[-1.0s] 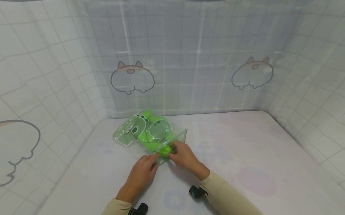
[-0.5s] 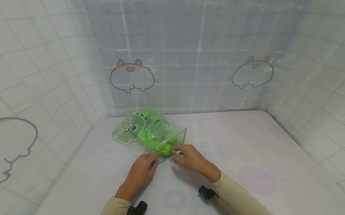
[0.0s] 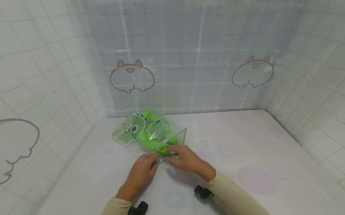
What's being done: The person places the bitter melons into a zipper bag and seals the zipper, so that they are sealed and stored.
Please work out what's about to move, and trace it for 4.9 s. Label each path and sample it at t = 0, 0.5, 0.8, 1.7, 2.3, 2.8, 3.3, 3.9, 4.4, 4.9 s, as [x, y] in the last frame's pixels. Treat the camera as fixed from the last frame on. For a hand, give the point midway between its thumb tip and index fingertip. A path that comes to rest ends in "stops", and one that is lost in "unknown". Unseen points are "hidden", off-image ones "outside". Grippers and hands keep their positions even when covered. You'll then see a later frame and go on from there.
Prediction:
left hand: [153, 160] [154, 160] [154, 163] [146, 168] [146, 171] [144, 169] [145, 167] stops
right hand: [161, 158] [157, 159] [158, 159] [158, 163] [155, 165] [153, 165] [150, 164] [148, 163] stops

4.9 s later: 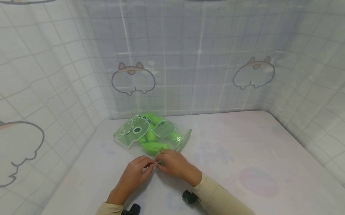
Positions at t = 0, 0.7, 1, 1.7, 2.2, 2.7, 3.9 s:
right hand: [151, 166] [152, 166] [155, 165] [160, 162] [159, 161] [156, 163] [159, 161]

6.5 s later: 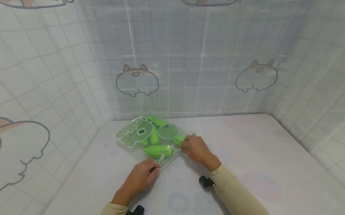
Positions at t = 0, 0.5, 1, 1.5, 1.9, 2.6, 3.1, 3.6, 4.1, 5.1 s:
right hand: [175, 151] [177, 149] [179, 147] [179, 149] [180, 148] [182, 147] [182, 146] [184, 143] [185, 143] [186, 139]

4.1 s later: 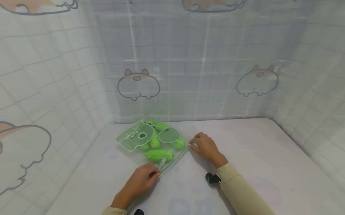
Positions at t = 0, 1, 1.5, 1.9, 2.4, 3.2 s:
right hand: [186, 146] [187, 143] [189, 141] stops

